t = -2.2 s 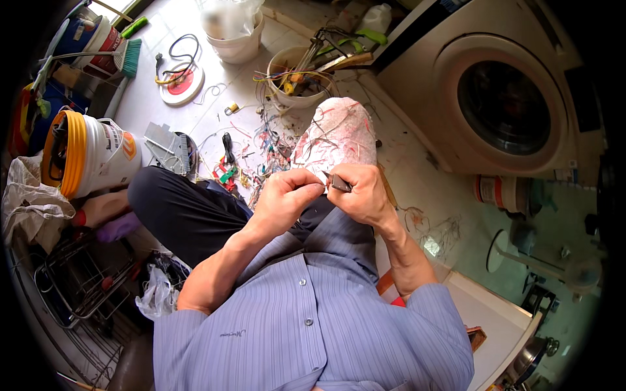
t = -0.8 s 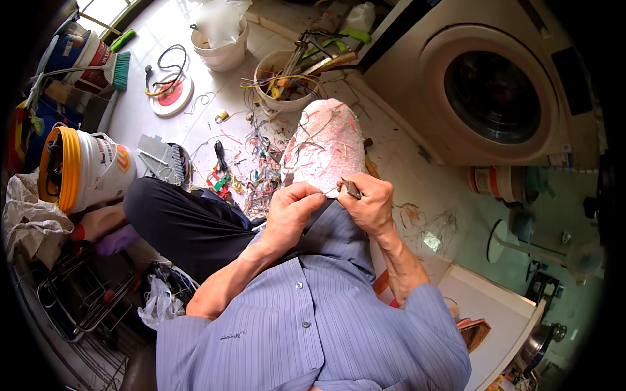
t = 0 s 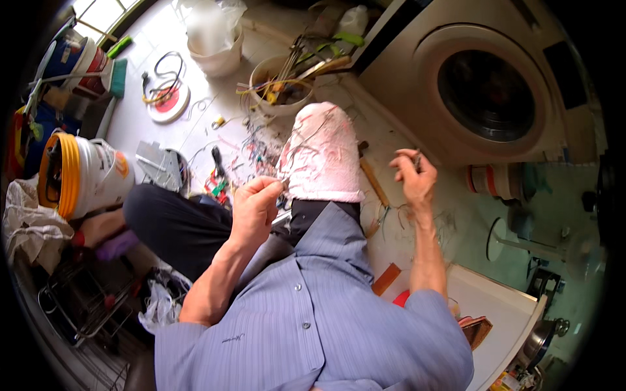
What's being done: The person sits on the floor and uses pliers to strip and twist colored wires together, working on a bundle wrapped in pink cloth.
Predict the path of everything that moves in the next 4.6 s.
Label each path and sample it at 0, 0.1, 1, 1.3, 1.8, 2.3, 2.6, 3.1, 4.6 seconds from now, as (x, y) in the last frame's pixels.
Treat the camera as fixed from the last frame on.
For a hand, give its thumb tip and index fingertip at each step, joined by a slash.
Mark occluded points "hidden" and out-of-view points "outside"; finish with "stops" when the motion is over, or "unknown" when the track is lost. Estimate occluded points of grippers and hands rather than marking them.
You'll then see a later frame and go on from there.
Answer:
metal utility knife: (417, 162) (405, 163) (339, 179) (336, 182) (363, 179) (358, 172) (290, 196) (463, 169) (372, 98)
thin gray-white wire: (286, 181) (289, 179) (310, 176) (302, 184) (308, 178) (289, 159) (237, 163) (428, 116) hidden
left hand: (280, 186)/(280, 191) (280, 178)/(284, 183) (302, 176)/(302, 175) (293, 173)/(293, 179) (290, 168)/(282, 183) (259, 155)/(276, 165) (207, 136)/(222, 145) (275, 152)/(278, 124) (196, 158)/(195, 150)
right hand: (402, 162)/(397, 159) (386, 160)/(380, 155) (317, 184)/(313, 183) (314, 188)/(311, 188) (339, 179)/(334, 180) (335, 172)/(331, 161) (272, 213)/(266, 208) (453, 148)/(443, 149) (372, 104)/(372, 99)

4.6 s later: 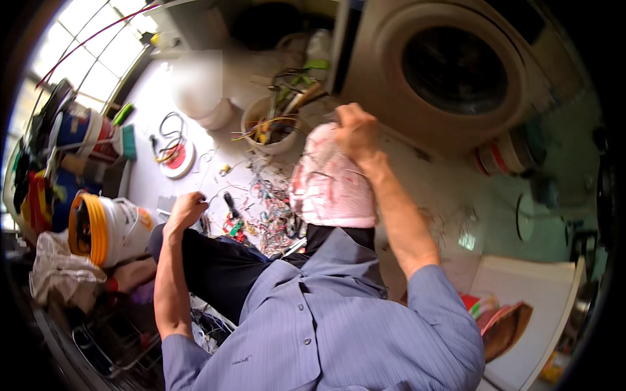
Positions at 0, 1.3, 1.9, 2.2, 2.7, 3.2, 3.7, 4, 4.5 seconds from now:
metal utility knife: (338, 115) (331, 113) (327, 115) (326, 115) (326, 116) (321, 114) (303, 84) (307, 79) (334, 67)
red insulated wire: hidden hidden hidden hidden (276, 123) (268, 112) (291, 103) (291, 112) (302, 131)
left hand: (205, 205)/(204, 199) (239, 139)/(241, 138) (271, 127)/(271, 126) (269, 126)/(268, 127) (268, 120)/(268, 121) (260, 103)/(258, 103) (290, 109)/(291, 112) (286, 131)/(290, 136) (284, 188)/(288, 192)
right hand: (340, 120)/(338, 116) (340, 116)/(341, 110) (335, 117)/(336, 113) (334, 117)/(336, 114) (334, 117)/(336, 114) (329, 116)/(332, 112) (291, 93)/(294, 98) (293, 89)/(298, 93) (318, 74)/(321, 77)

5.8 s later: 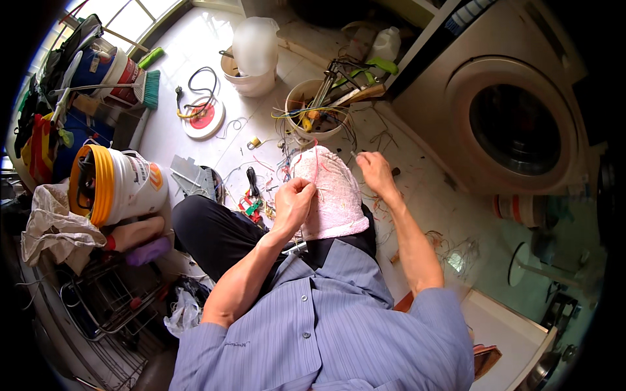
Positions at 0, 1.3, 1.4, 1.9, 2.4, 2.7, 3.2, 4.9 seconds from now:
metal utility knife: (356, 156) (331, 174) (328, 173) (326, 173) (326, 171) (327, 171) (327, 172) (331, 179)
red insulated wire: (317, 169) (323, 165) (322, 166) (321, 169) (319, 175) (318, 178) (314, 187) (323, 177)
left hand: (312, 185)/(313, 191) (316, 175)/(313, 179) (316, 175)/(312, 179) (315, 177)/(314, 180) (312, 187)/(311, 192) (309, 192)/(310, 196) (302, 208)/(304, 212) (314, 185)/(314, 191)
right hand: (358, 156)/(361, 154) (333, 178)/(333, 170) (331, 177)/(330, 169) (329, 176)/(326, 167) (328, 176)/(326, 167) (329, 176)/(328, 167) (330, 178)/(328, 169) (335, 184)/(331, 174)

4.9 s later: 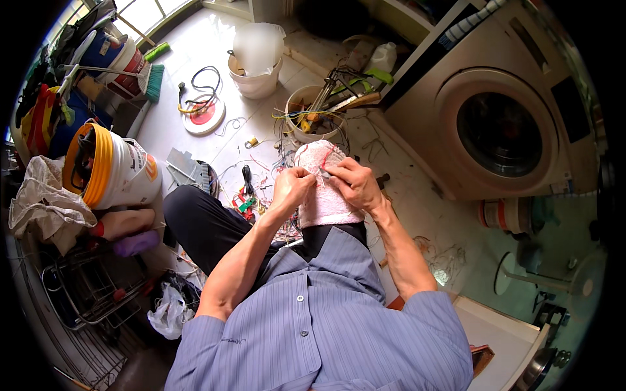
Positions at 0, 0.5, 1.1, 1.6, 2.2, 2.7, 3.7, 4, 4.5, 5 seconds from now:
metal utility knife: (330, 171) (342, 154) (337, 164) (337, 170) (340, 175) (367, 160) (323, 169) (323, 171) (327, 171) (333, 168)
red insulated wire: (322, 170) (321, 170) (321, 176) (322, 177) (322, 182) (330, 172) (321, 173) (319, 175) (318, 182) (318, 185)
left hand: (312, 178)/(312, 184) (315, 176)/(316, 179) (315, 178)/(316, 181) (313, 184)/(314, 188) (311, 187)/(311, 190) (300, 186)/(300, 189) (316, 190)/(317, 193) (314, 190)/(315, 193) (309, 197)/(311, 201) (304, 210)/(306, 213)
right hand: (334, 176)/(330, 167) (330, 162)/(333, 168) (326, 175)/(330, 181) (337, 170)/(330, 164) (340, 181)/(335, 171) (367, 162)/(366, 155) (325, 175)/(326, 166) (325, 174)/(327, 171) (330, 174)/(330, 168) (336, 173)/(336, 165)

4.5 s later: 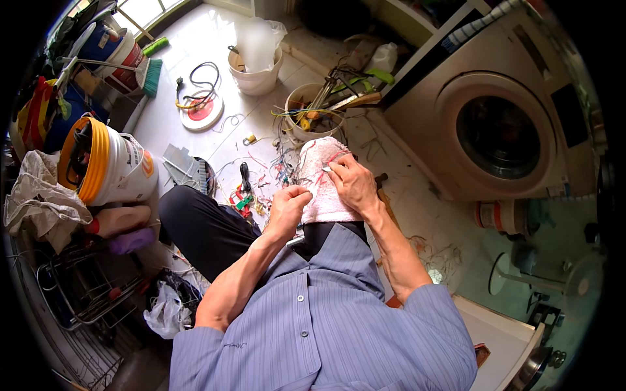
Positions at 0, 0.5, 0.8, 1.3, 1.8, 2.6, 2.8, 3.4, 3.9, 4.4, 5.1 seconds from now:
metal utility knife: (329, 169) (335, 167) (335, 169) (351, 170) (339, 169) (341, 169) (347, 167) (342, 167) (344, 167) (347, 165) (385, 170)
red insulated wire: (320, 180) (320, 183) (320, 184) (325, 181) (326, 180) (330, 174) (332, 173) (335, 176) (323, 196) (296, 228) (369, 148)
left hand: (310, 195)/(312, 199) (305, 208)/(307, 211) (301, 209)/(302, 212) (302, 212)/(303, 215) (325, 202)/(312, 184) (316, 164)/(321, 180) (323, 166)/(326, 183) (336, 181)/(327, 194) (305, 220)/(300, 232) (251, 252)/(262, 266) (331, 160)/(336, 181)
right hand: (331, 173)/(331, 167) (338, 171)/(337, 163) (337, 173)/(337, 164) (353, 178)/(349, 167) (340, 173)/(340, 164) (343, 175)/(341, 165) (349, 174)/(348, 164) (345, 172)/(345, 164) (347, 171)/(347, 164) (350, 170)/(350, 162) (382, 174)/(380, 169)

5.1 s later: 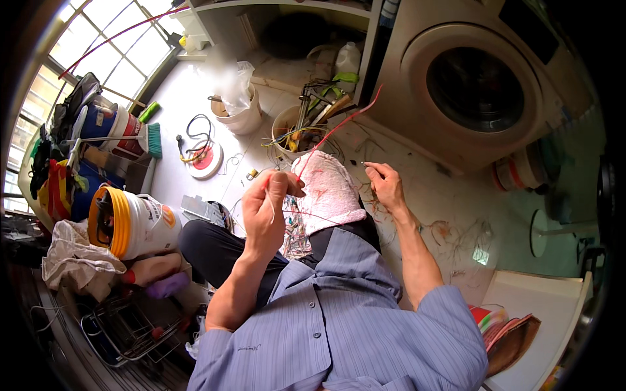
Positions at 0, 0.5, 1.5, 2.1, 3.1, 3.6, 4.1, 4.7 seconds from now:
metal utility knife: (370, 166) (343, 173) (324, 177) (323, 177) (341, 160) (347, 156) (360, 150) (352, 156)
red insulated wire: (313, 152) (320, 181) (306, 206) (297, 229) (298, 232) (296, 236) (283, 266) (335, 178)
left hand: (279, 174)/(296, 191) (309, 193)/(313, 207) (292, 216)/(295, 232) (273, 251)/(283, 263) (282, 248)/(287, 263) (272, 244)/(279, 259) (261, 256)/(256, 239) (323, 203)/(324, 195)
right hand: (367, 170)/(365, 166) (340, 179)/(340, 171) (327, 181)/(327, 176) (327, 182)/(327, 176) (330, 168)/(333, 169) (336, 163)/(339, 166) (348, 149)/(350, 154) (340, 154)/(340, 161)

